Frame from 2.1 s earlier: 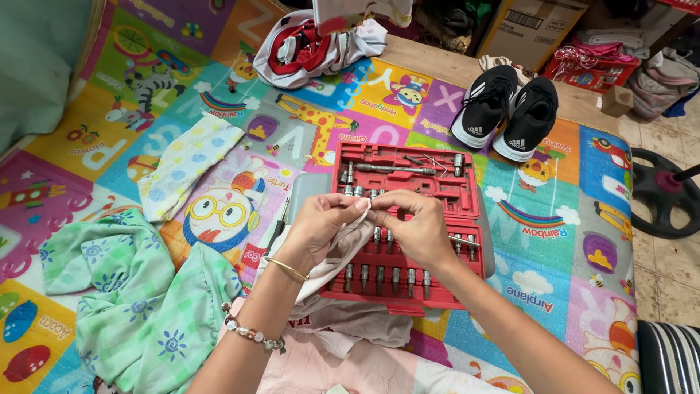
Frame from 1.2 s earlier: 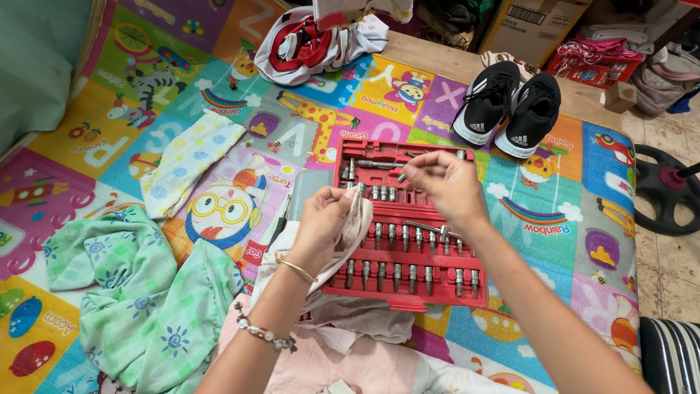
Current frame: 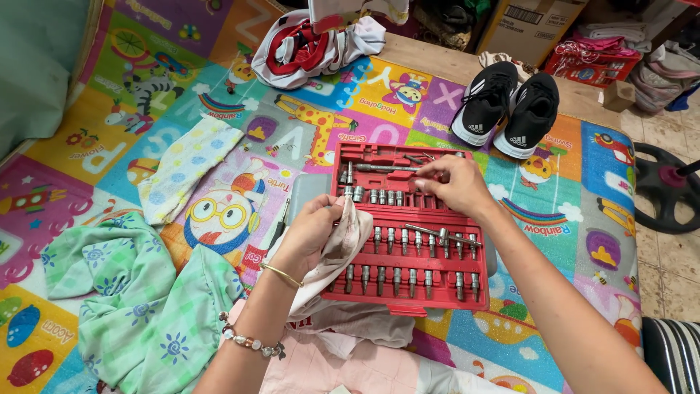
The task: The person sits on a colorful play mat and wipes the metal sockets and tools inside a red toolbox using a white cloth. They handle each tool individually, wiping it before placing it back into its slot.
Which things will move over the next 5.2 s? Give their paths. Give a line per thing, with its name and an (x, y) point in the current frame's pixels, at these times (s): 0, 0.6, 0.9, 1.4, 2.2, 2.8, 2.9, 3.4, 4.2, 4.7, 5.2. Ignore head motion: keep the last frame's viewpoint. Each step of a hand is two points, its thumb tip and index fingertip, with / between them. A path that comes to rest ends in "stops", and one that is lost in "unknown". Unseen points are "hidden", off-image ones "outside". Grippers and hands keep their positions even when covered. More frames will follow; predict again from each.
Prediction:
short metal bit socket: (413, 181) (418, 194) (411, 198) (409, 198) hidden hidden hidden hidden hidden hidden hidden
long metal extension bar: (393, 169) (393, 169) (393, 169) (393, 169) (379, 167) (398, 168) (408, 167) (416, 152) (417, 150) (413, 154) (422, 144)
left hand: (343, 200)/(347, 205) (335, 198)/(345, 200) (335, 200)/(346, 200) (334, 198)/(346, 200) (323, 197)/(335, 195) (323, 196)/(335, 194) (322, 196)/(334, 193) (321, 198)/(333, 195) (324, 198)/(335, 195) (324, 200)/(337, 197) (340, 201)/(336, 190)
right hand: (419, 181)/(419, 175) (420, 189)/(421, 186) (411, 195)/(413, 189) (412, 201)/(413, 192) (387, 165)/(390, 161) (427, 173)/(427, 164) (434, 165)/(432, 157) (453, 149)/(448, 144) (430, 162)/(427, 151) (424, 157)/(429, 153) (348, 213)/(358, 215)

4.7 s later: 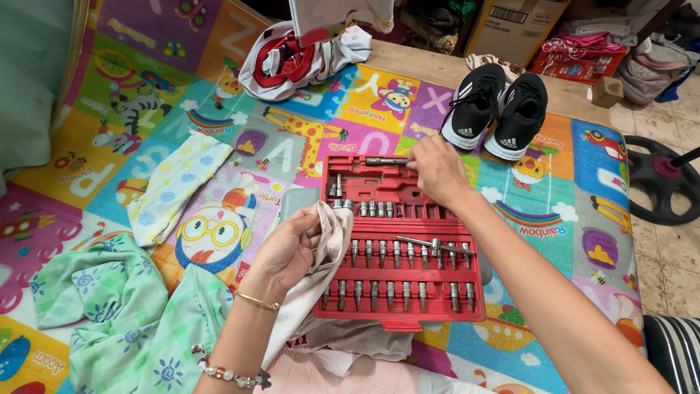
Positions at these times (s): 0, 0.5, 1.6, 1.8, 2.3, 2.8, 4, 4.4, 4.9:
white wiping cloth: (326, 254) (329, 249) (331, 262) (336, 255) (274, 273) (274, 273) (310, 263) stops
short metal bit socket: hidden hidden (358, 211) (362, 205) (357, 202) (366, 216) (413, 203) (376, 172) (366, 176)
left hand: (313, 211)/(326, 207) (328, 211)/(324, 200) (351, 221)/(342, 218) (356, 221)/(347, 218) (359, 211)/(352, 211) (364, 222)/(356, 221) (329, 209)/(321, 210) (324, 205)/(318, 208) (321, 203)/(318, 206)
right hand: (411, 162)/(415, 158) (336, 223)/(346, 225) (361, 226)/(363, 215) (381, 222)/(367, 214) (361, 192)/(363, 216) (373, 211)/(372, 210) (415, 193)/(410, 188) (387, 173)/(388, 168) (368, 175)/(372, 172)

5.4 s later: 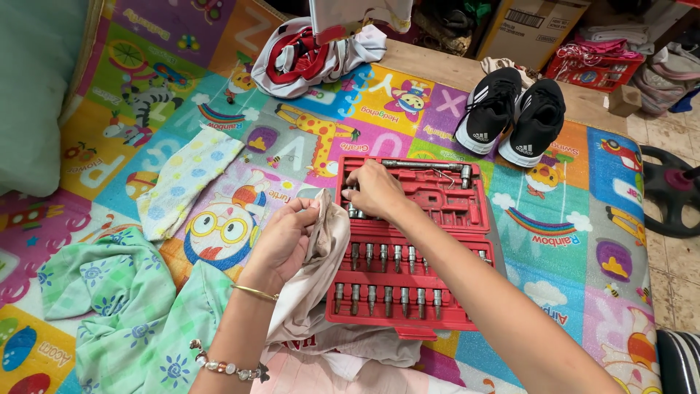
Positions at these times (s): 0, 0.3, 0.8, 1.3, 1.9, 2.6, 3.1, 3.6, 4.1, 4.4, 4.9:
white wiping cloth: (317, 260) (313, 256) (330, 272) (354, 259) (285, 272) (290, 272) (341, 255) (344, 264) (345, 268) (344, 273) (326, 269)
small metal socket: (349, 189) (353, 195) hidden hidden (384, 239) (388, 228) (391, 220) (382, 229) (374, 237) (370, 240) (425, 210)
left hand: (316, 204)/(321, 204) (314, 199)/(312, 198) (352, 231)/(353, 232) (369, 218)/(366, 224) (379, 229)/(375, 253) (379, 230)/(375, 225) (347, 202)/(364, 211) (350, 219)/(360, 219) (359, 224)/(358, 239) (359, 228)/(356, 245) (333, 220)/(338, 234)
right hand: (346, 195)/(350, 186) (344, 184)/(348, 178) (374, 229)/(360, 219) (397, 229)/(379, 214) (383, 240)/(386, 236) (388, 223)/(384, 238) (400, 223)/(395, 213) (363, 233)/(362, 219) (369, 248)/(362, 221) (371, 248)/(373, 240) (428, 201)/(428, 196)

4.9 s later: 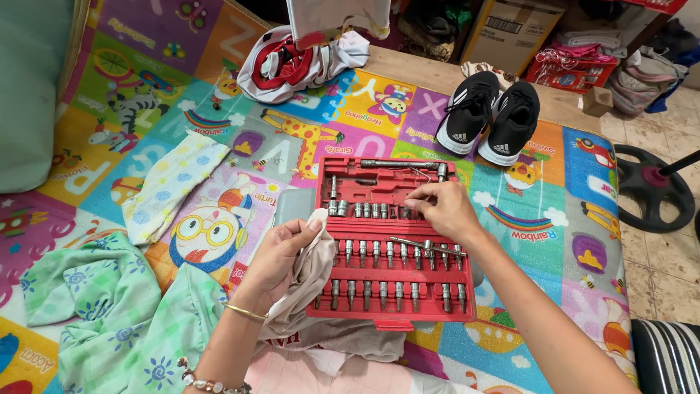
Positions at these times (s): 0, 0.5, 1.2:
right hand: (409, 202)/(409, 197) (418, 214)/(418, 205) (418, 259)/(422, 241)

